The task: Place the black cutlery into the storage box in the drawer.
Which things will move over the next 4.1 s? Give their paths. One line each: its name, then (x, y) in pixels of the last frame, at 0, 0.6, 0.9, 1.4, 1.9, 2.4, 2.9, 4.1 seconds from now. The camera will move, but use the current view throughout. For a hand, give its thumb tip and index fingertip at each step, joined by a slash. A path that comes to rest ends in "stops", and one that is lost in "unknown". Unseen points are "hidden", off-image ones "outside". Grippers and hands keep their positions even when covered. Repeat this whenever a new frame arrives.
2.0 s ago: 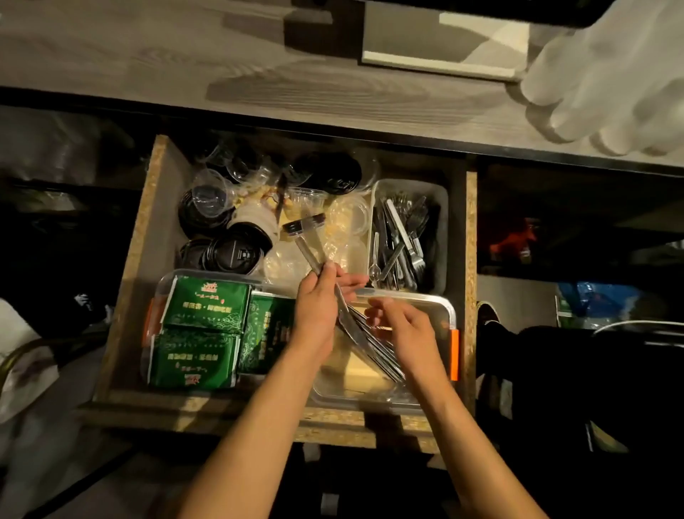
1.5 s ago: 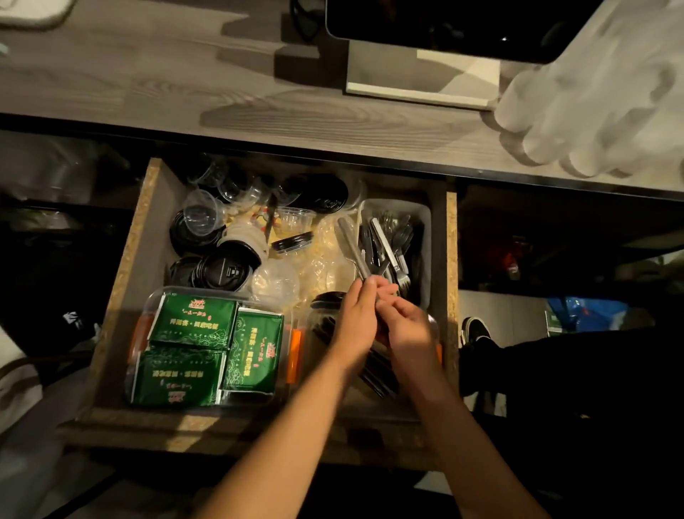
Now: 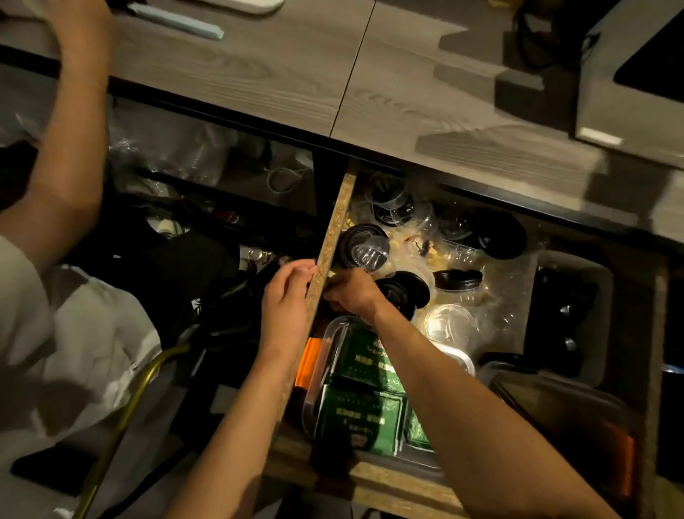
metal chopstick: hidden hidden hidden (386, 264) (447, 314) (427, 308) (393, 309) (443, 314)
left hand: (303, 265)/(319, 260) (301, 268)/(317, 260) (306, 274)/(321, 263) (368, 290)/(383, 292) (353, 321)/(349, 305) (420, 268)/(432, 277) (386, 255)/(403, 280) (446, 273)/(461, 269)
right hand: (329, 300)/(327, 299) (321, 310)/(324, 307) (333, 281)/(331, 282) (415, 228)/(410, 226) (430, 294)/(417, 306) (424, 293)/(412, 309) (426, 246)/(430, 257) (534, 270)/(516, 261)

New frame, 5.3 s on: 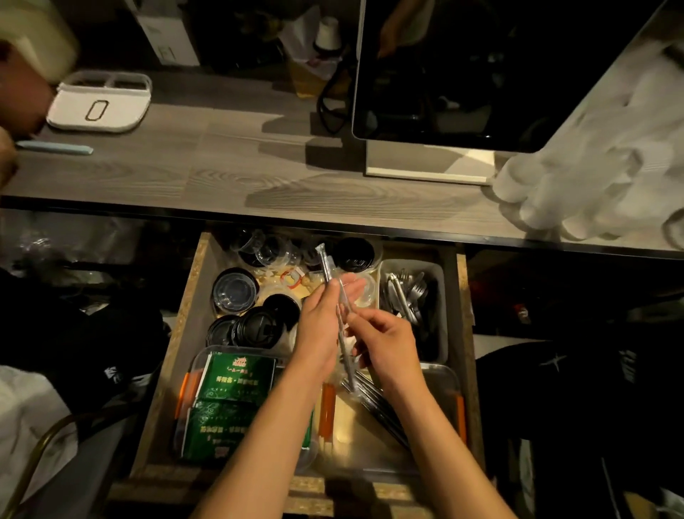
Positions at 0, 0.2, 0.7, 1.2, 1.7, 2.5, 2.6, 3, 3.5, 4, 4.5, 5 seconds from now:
metal chopstick: (337, 314) (352, 325) (373, 369) (389, 359) (393, 407) (376, 400) (376, 400) (376, 400) hidden hidden hidden hidden
metal table knife: (347, 316) (367, 321) (417, 309) (419, 314) hidden hidden hidden hidden hidden hidden hidden hidden
clear box of green packets with orange clips: (251, 408) (251, 408) (251, 408) (251, 408) (251, 408) (260, 404) (262, 405) (263, 406) (253, 407) (256, 414) (264, 410) (267, 404)
left hand: (333, 281)/(358, 278) (344, 282)/(363, 284) (369, 317)/(381, 317) (383, 337)/(385, 328) (328, 369)/(338, 362) (190, 391)/(186, 377) (185, 390)/(182, 385) (179, 391)/(176, 394) (183, 402)/(186, 406) (190, 421)/(173, 416) (192, 408)/(174, 399) (211, 390)/(180, 381)
right hand: (351, 314)/(341, 316) (370, 331)/(358, 341) (427, 313)/(413, 321) (411, 380)/(403, 384) (391, 394)/(389, 381) (225, 359)/(238, 337) (228, 360)/(242, 340) (225, 350)/(239, 345) (197, 351)/(206, 342) (182, 351)/(202, 348) (196, 388)/(188, 370) (195, 338)/(199, 354)

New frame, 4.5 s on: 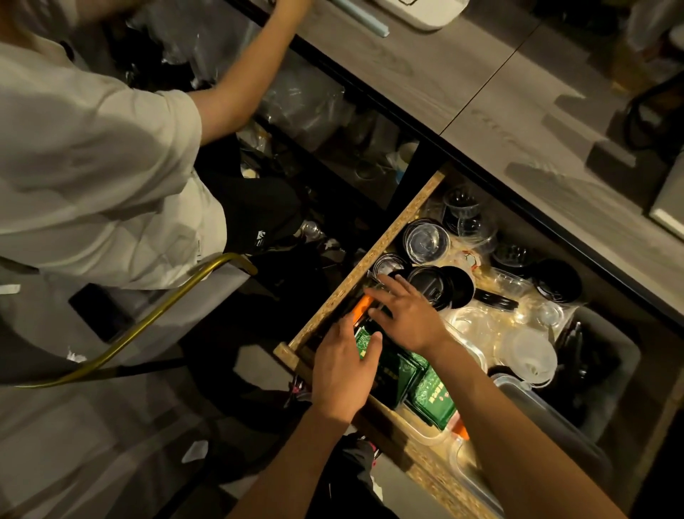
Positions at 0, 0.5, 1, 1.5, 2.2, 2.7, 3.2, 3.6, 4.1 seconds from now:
metal chopstick: hidden hidden hidden hidden (421, 283) (495, 250) (535, 334) (576, 429) (576, 440)
slim metal fork: hidden hidden hidden hidden (413, 254) (459, 239) (501, 369) (610, 400) hidden
stack of black cup lids: (427, 286) (427, 286) (455, 276) stops
left hand: (376, 329)/(351, 306) (388, 322)/(356, 293) (390, 282)/(380, 267) (391, 251)/(385, 266) (392, 260)/(391, 265) (448, 251)/(455, 258) (533, 338)/(522, 370) (553, 409)/(568, 436) (537, 392)/(535, 402)
right hand: (369, 309)/(364, 287) (393, 267)/(377, 279) (414, 272)/(412, 268) (390, 274)/(409, 283) (407, 259)/(409, 266) (509, 230)/(498, 233) (552, 302)/(532, 296) (617, 396)/(593, 377) (570, 441)/(562, 454)

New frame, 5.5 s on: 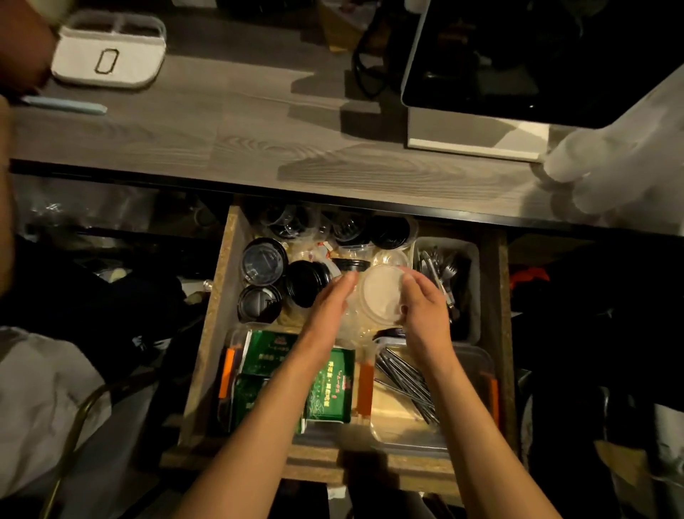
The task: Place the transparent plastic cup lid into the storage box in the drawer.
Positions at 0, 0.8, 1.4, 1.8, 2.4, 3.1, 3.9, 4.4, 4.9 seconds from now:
translucent plastic cup lid: (384, 293) (285, 306) (296, 322) (280, 302) (272, 300) (318, 298) (310, 333) (306, 301) (306, 307)
translucent plastic cup lid: hidden hidden (332, 275) (334, 268) (335, 262) (344, 277) (354, 275) (355, 263) (336, 281)
left hand: (357, 269)/(368, 272) (276, 280)/(303, 279) (282, 290)/(303, 294) (248, 280)/(281, 272) (245, 277)/(276, 267) (284, 254)/(329, 254) (303, 270)/(349, 282) (300, 262)/(337, 259) (317, 281)/(347, 278)
right hand: (406, 277)/(390, 272) (280, 316)/(283, 303) (333, 277)/(320, 290) (328, 262)/(331, 261) (340, 256)/(341, 248) (363, 280)/(363, 266) (339, 265)/(307, 238) (360, 263)/(355, 243) (331, 265)/(327, 247)

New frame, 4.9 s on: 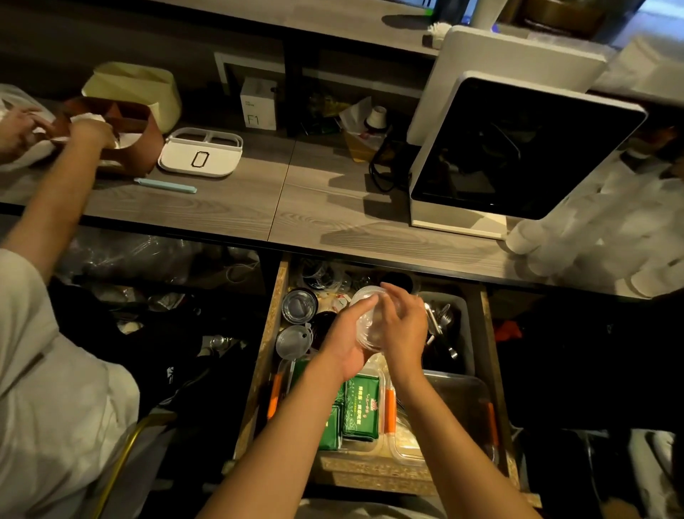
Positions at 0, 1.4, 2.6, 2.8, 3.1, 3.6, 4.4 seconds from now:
translucent plastic cup lid: (369, 319) (289, 338) (306, 331) (325, 323) (331, 310) (348, 316) (358, 312)
translucent plastic cup lid: (371, 315) (289, 334) (339, 317) (340, 322) (346, 304) (363, 309) (360, 309)
left hand: (380, 300)/(391, 303) (287, 333)/(289, 328) (300, 311)/(304, 305) (326, 300)/(327, 298) (324, 294)/(318, 281) (322, 270)/(355, 282) (354, 287)/(364, 279)
right hand: (384, 292)/(380, 282) (305, 320)/(303, 336) (341, 300)/(338, 294) (341, 302)/(340, 298) (355, 307)/(361, 299) (368, 280)/(355, 275) (386, 287)/(366, 292)

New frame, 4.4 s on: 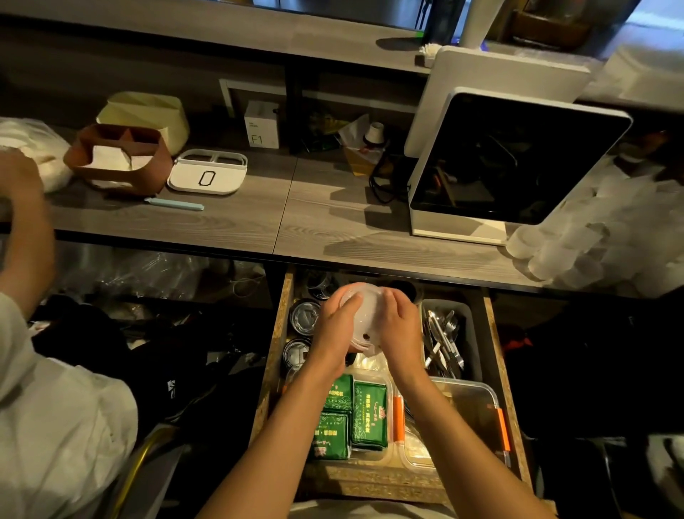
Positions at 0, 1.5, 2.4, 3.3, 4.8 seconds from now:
translucent plastic cup lid: (362, 318) (315, 337) (310, 338) (306, 340) (343, 327)
translucent plastic cup lid: (364, 315) (315, 334) (310, 336) (306, 338) (343, 324)
translucent plastic cup lid: hidden hidden hidden (317, 290) (345, 319)
left hand: (358, 293)/(368, 285) (312, 329)/(308, 326) (306, 331)/(305, 328) (303, 336)/(301, 330) (327, 301)/(328, 306)
right hand: (389, 292)/(370, 298) (359, 317)/(358, 318) (340, 318)/(345, 311) (321, 297)/(326, 299) (349, 343)/(345, 337)

